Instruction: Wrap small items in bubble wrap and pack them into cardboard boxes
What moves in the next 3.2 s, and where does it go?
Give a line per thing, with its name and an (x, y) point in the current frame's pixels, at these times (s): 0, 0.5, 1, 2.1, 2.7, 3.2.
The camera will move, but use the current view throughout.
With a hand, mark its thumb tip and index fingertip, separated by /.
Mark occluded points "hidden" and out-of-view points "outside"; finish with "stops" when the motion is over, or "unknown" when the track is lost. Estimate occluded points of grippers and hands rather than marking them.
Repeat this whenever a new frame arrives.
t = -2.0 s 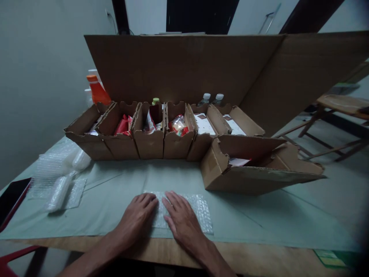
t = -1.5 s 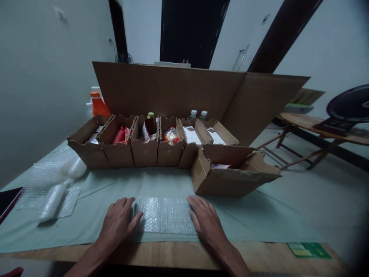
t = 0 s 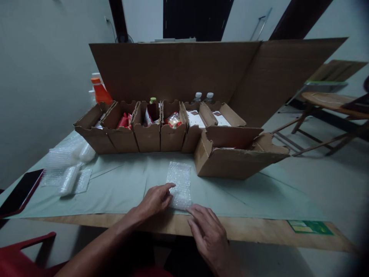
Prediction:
bubble wrap sheet: (179, 186) (177, 186) (174, 187) (173, 204) (219, 199) (284, 146)
cardboard box with red packets: (238, 155) (238, 155) (238, 155) (238, 155) (238, 155) (245, 157)
left hand: (168, 197)/(176, 187) (164, 208)/(173, 199) (164, 197)/(169, 189) (171, 203)/(171, 196) (193, 183)/(193, 164) (213, 170)/(223, 165)
right hand: (193, 218)/(185, 209) (184, 206)/(176, 202) (185, 204)/(176, 197) (181, 207)/(180, 200) (228, 201)/(225, 201) (288, 143)/(287, 146)

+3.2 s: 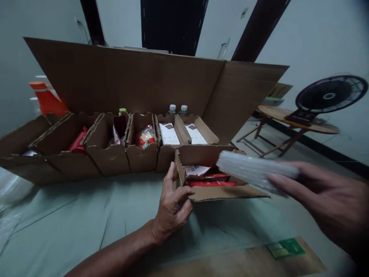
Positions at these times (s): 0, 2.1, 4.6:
cardboard box with red packets: (218, 177) (204, 214) (221, 143)
left hand: (185, 198)/(195, 193) (155, 244)/(140, 189) (180, 226)/(187, 216)
right hand: (257, 170)/(256, 170) (214, 233)/(218, 221) (224, 166)/(233, 157)

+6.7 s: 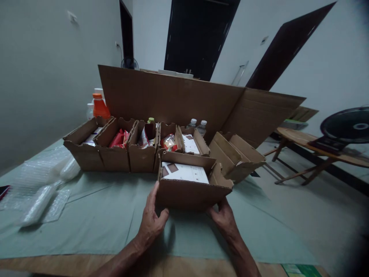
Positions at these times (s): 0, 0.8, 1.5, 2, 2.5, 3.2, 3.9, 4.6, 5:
cardboard box with white carton: (192, 183) (220, 185) stops
bubble wrap strip: (42, 205) (42, 205) (42, 205) (51, 195) (81, 200) (147, 225) (163, 226) (159, 229) (157, 226)
left hand: (164, 207)/(157, 184) (189, 219)/(185, 189) (192, 236)/(190, 209) (61, 209)/(64, 192) (51, 215)/(67, 196) (133, 243)/(144, 208) (118, 211)/(123, 197) (134, 232)/(140, 210) (115, 218)/(111, 208)
right hand: (205, 202)/(208, 191) (234, 203)/(239, 195) unknown

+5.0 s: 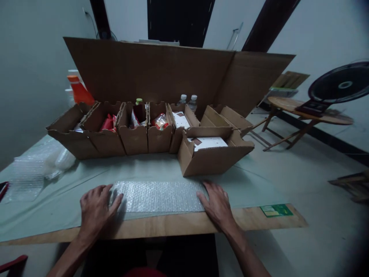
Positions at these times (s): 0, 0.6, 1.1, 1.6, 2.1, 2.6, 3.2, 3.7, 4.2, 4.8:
bubble wrap strip: (160, 196) (160, 213) (156, 200) (157, 191) (157, 194) (156, 192) (155, 197) (154, 188) (162, 217) (257, 138)
left hand: (120, 193)/(115, 187) (148, 162)/(153, 148) (139, 240)/(153, 216) (143, 209)/(144, 187) (143, 218)/(150, 206) (145, 217)/(149, 202) (142, 213)/(149, 200) (138, 201)/(138, 191) (158, 226)/(162, 221) (170, 179)/(172, 177)
right hand: (202, 192)/(202, 186) (170, 252)/(165, 234) (175, 227)/(167, 221) (169, 222)/(159, 212) (167, 217)/(163, 214) (164, 214)/(158, 209) (164, 210)/(159, 203) (158, 196)/(154, 189) (165, 217)/(169, 194) (271, 137)/(271, 141)

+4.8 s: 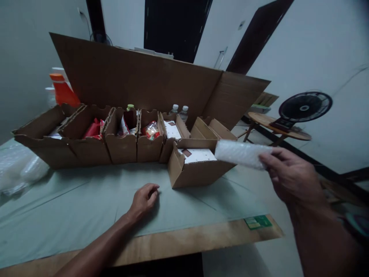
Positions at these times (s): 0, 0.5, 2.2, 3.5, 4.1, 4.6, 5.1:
cardboard box with white carton: (201, 165) (201, 165) (203, 193) (226, 186) (222, 172) (218, 168) (208, 152)
bubble wrap strip: (242, 154) (219, 153) (227, 185) (243, 182) (240, 178) (233, 178) hidden
left hand: (158, 191)/(160, 189) (157, 192)/(161, 191) (166, 215)/(160, 184) (190, 189)/(185, 169) (197, 198)/(195, 173) (197, 201)/(197, 176) (195, 198)/(191, 172)
right hand: (254, 153)/(254, 155) (221, 151)/(221, 151) (209, 207)/(214, 203) (235, 201)/(235, 189) (222, 189)/(232, 181) (209, 190)/(236, 181) unknown

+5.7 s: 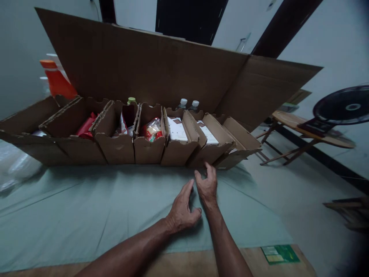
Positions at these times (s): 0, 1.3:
cardboard box with white carton: (179, 138) (206, 222)
left hand: (198, 212)/(194, 181) (163, 216)/(159, 186)
right hand: (199, 170)/(203, 162) (217, 250)/(221, 236)

